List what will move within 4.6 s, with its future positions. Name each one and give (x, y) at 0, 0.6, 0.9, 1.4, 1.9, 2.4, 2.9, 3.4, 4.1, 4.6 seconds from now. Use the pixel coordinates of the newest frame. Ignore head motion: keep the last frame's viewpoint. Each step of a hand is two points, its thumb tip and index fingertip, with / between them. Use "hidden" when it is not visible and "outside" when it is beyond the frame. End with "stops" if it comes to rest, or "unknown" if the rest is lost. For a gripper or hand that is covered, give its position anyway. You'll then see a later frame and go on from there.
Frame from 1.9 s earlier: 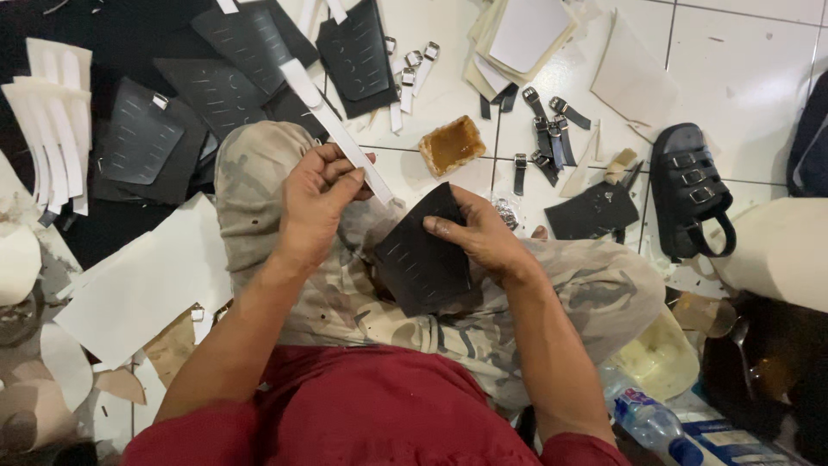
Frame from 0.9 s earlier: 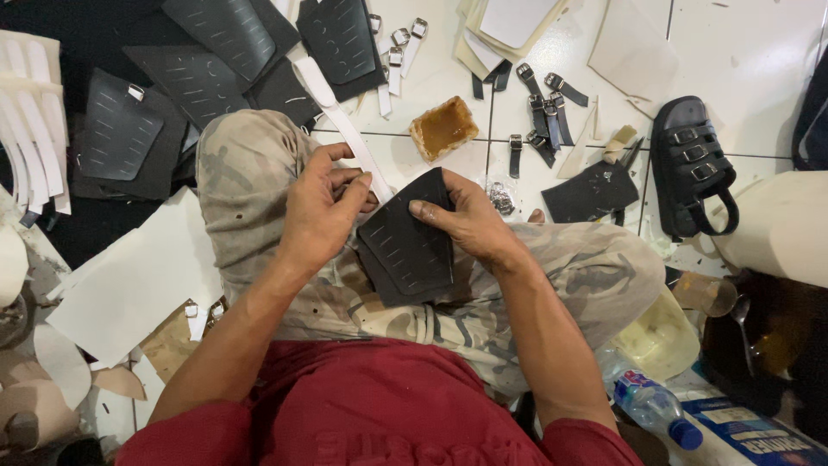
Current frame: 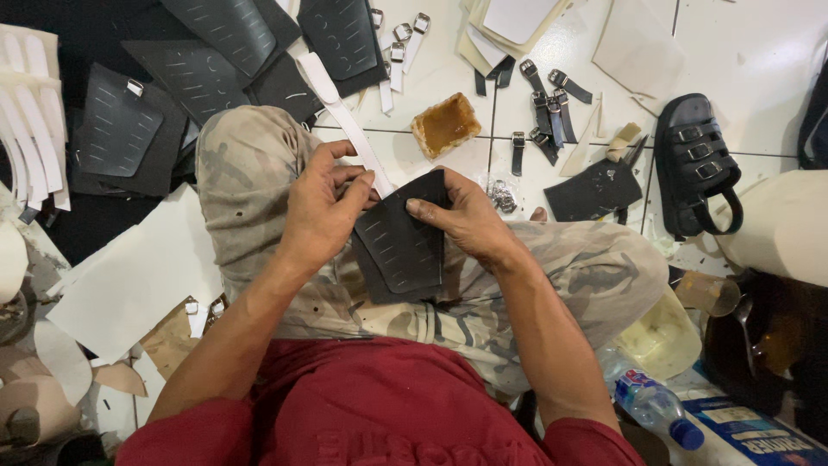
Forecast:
black slotted leather upper: (401, 239) (401, 240) (400, 240) (402, 240) (402, 239) (404, 238) (403, 237) (410, 243) (414, 234) (419, 233)
white strap: (347, 124) (348, 124) (348, 124) (350, 123) (350, 128) (353, 132) (353, 134) (349, 133) (360, 145) (382, 150)
left hand: (367, 177)/(359, 151) (369, 177)/(359, 151) (369, 177)/(361, 151) (370, 178)/(362, 152) (369, 180)/(359, 154) (374, 185)/(361, 158) (386, 200)/(365, 160) (395, 200)/(378, 170) (408, 209)/(401, 186) (410, 222)/(398, 205)
right hand: (398, 204)/(410, 194) (401, 205)/(410, 193) (400, 203)/(411, 193) (399, 201)/(408, 191) (399, 202)/(409, 189) (399, 200)/(409, 188) (408, 191)/(407, 183) (411, 215)/(411, 186) stops

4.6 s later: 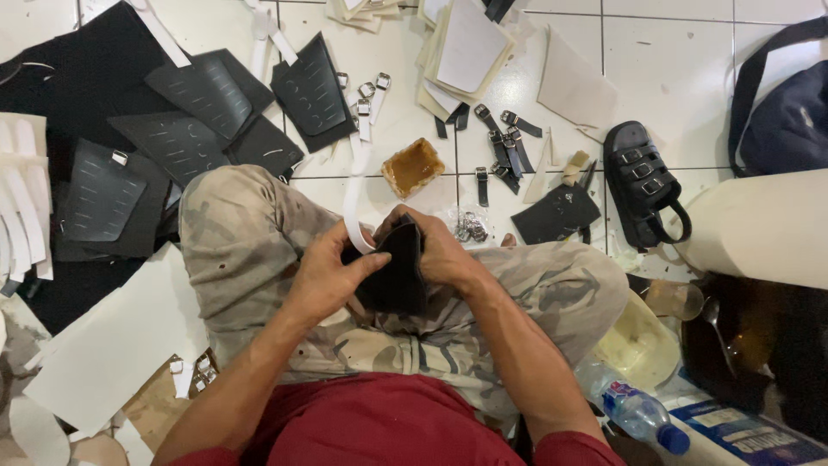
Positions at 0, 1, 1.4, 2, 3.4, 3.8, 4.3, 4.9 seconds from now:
black slotted leather upper: (393, 268) (388, 272) (339, 223) (302, 146) (301, 88) stops
white strap: (352, 197) (346, 200) (273, 163) (251, 67) (264, 41) (265, 32) stops
left hand: (385, 259)/(372, 244) (374, 254)/(374, 240) (326, 204)/(304, 177) (290, 111)/(274, 72) (310, 139)/(305, 112) (282, 161)/(275, 172) (244, 176)/(230, 162) (257, 139)/(214, 89)
right hand: (386, 254)/(381, 230) (376, 245)/(379, 241) (400, 203)/(390, 207) (387, 206)/(386, 211) (379, 227)/(381, 222) (381, 250)/(382, 240) (376, 244)/(384, 239) (383, 232)/(387, 227)

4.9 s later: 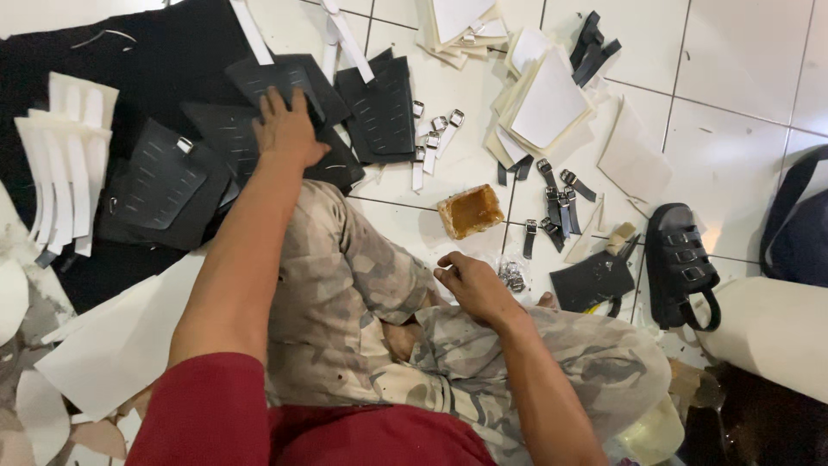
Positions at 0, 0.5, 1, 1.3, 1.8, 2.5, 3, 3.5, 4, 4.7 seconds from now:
black slotted leather upper: (226, 135) (226, 135) (226, 135) (226, 135) (226, 135) (226, 135) (192, 114) (307, 236) (453, 287) (431, 330)
white strap: (330, 56) (330, 56) (330, 56) (330, 56) (348, 50) (214, 103) (184, 68) (244, 177) (376, 215) (431, 286)
black leather upper with white strap: (285, 88) (244, 69) (268, 107) (260, 128) stops
left hand: (325, 148)/(294, 89) (238, 104)/(235, 68) (319, 133)/(303, 125) (340, 112)/(329, 83) (346, 81)/(338, 81) (217, 122)/(213, 131) (176, 121)/(171, 127) (251, 221)/(240, 226) (364, 246)/(350, 231) (410, 317)/(407, 299)
right hand: (440, 272)/(441, 265) (436, 269)/(439, 267) (440, 272)/(440, 263) (444, 272)/(442, 263) (438, 271)/(436, 264) (440, 269)/(443, 271) (444, 271)/(448, 271) (445, 279)/(436, 270) (472, 304)/(471, 303) (482, 279)/(449, 296)

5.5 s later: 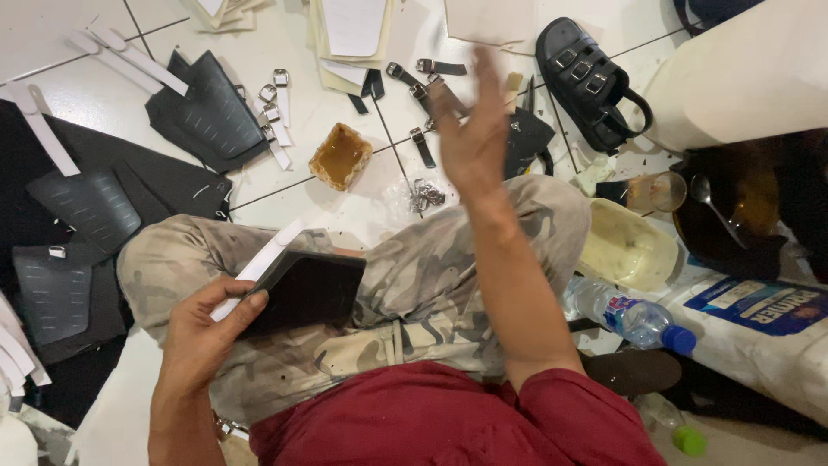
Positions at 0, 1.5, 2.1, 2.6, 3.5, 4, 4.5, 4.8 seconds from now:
black slotted leather upper: (305, 291) (346, 294) (350, 287) (343, 281) (336, 270) stops
white strap: (259, 267) (278, 237) (288, 239) (230, 225) (218, 197) stops
left hand: (259, 299)/(258, 291) (304, 268)/(297, 257) (305, 278)/(301, 270) (248, 257)/(258, 224) (264, 232)/(264, 210) stops
right hand: (436, 83)/(480, 50) (329, 284)/(322, 266) (330, 290)/(319, 261) (326, 277)/(319, 258) (320, 254)/(321, 240) (315, 262)/(317, 246) stops

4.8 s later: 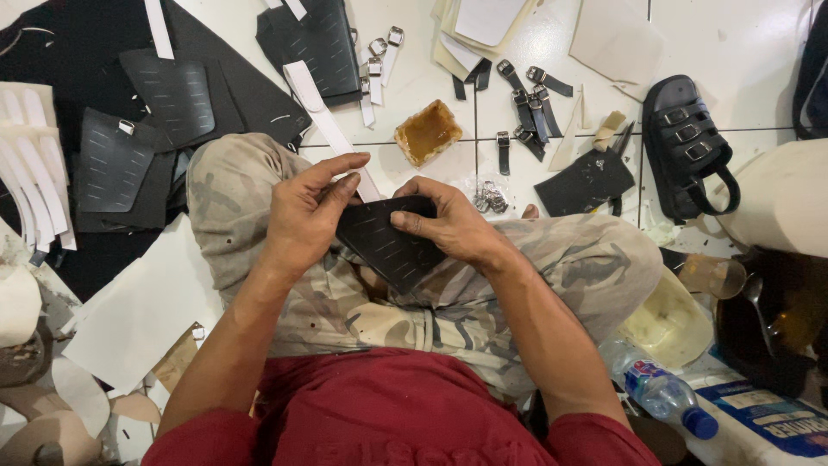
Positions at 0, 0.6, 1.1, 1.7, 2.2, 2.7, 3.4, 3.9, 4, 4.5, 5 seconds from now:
black slotted leather upper: (393, 241) (394, 241) (395, 239) (394, 240) (394, 241) (393, 240) (395, 240) (392, 257) (393, 256) (398, 251) (388, 214)
white strap: (330, 128) (332, 129) (333, 130) (332, 131) (332, 132) (332, 132) (335, 138) (354, 149) (359, 147) (354, 148) (390, 139)
left hand: (356, 178)/(363, 159) (356, 180)/(365, 161) (359, 180)/(368, 163) (354, 180)/(363, 162) (355, 182)/(364, 164) (356, 183)/(365, 163) (367, 194)/(369, 164) (380, 226)/(379, 183) (380, 227)/(382, 185) (381, 219)/(387, 184) (391, 216)/(381, 190)
right hand: (389, 225)/(393, 210) (387, 225)/(392, 210) (389, 223)/(393, 210) (390, 225)/(393, 211) (389, 226)/(392, 211) (388, 225)/(391, 210) (389, 223)/(393, 208) (385, 232)/(386, 221) (389, 230)/(389, 221) (391, 223)/(390, 213) (399, 199)/(405, 191)

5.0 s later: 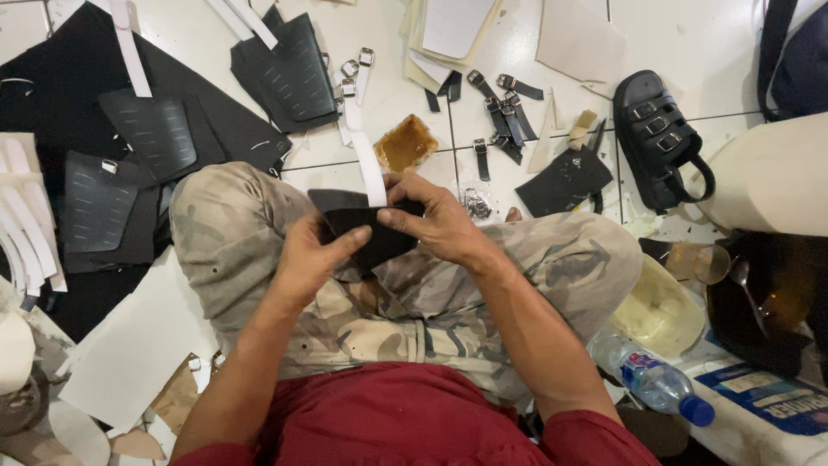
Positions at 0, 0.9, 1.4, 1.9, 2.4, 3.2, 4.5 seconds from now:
black slotted leather upper: (370, 230) (373, 257) (377, 264) (322, 190) (273, 86) stops
white strap: (366, 158) (355, 169) (355, 186) (290, 119) (226, 24) stops
left hand: (371, 232)/(360, 208) (369, 224)/(357, 220) (372, 235)/(362, 231) (296, 163)/(285, 151) (240, 147)/(216, 129) (291, 241)/(232, 197) (229, 177)/(219, 172)
right hand: (376, 216)/(382, 207) (373, 240)/(372, 223) (366, 247)/(363, 220) (399, 192)/(399, 178) (390, 204)/(393, 191) (412, 203)/(417, 183) (653, 342)/(628, 305)

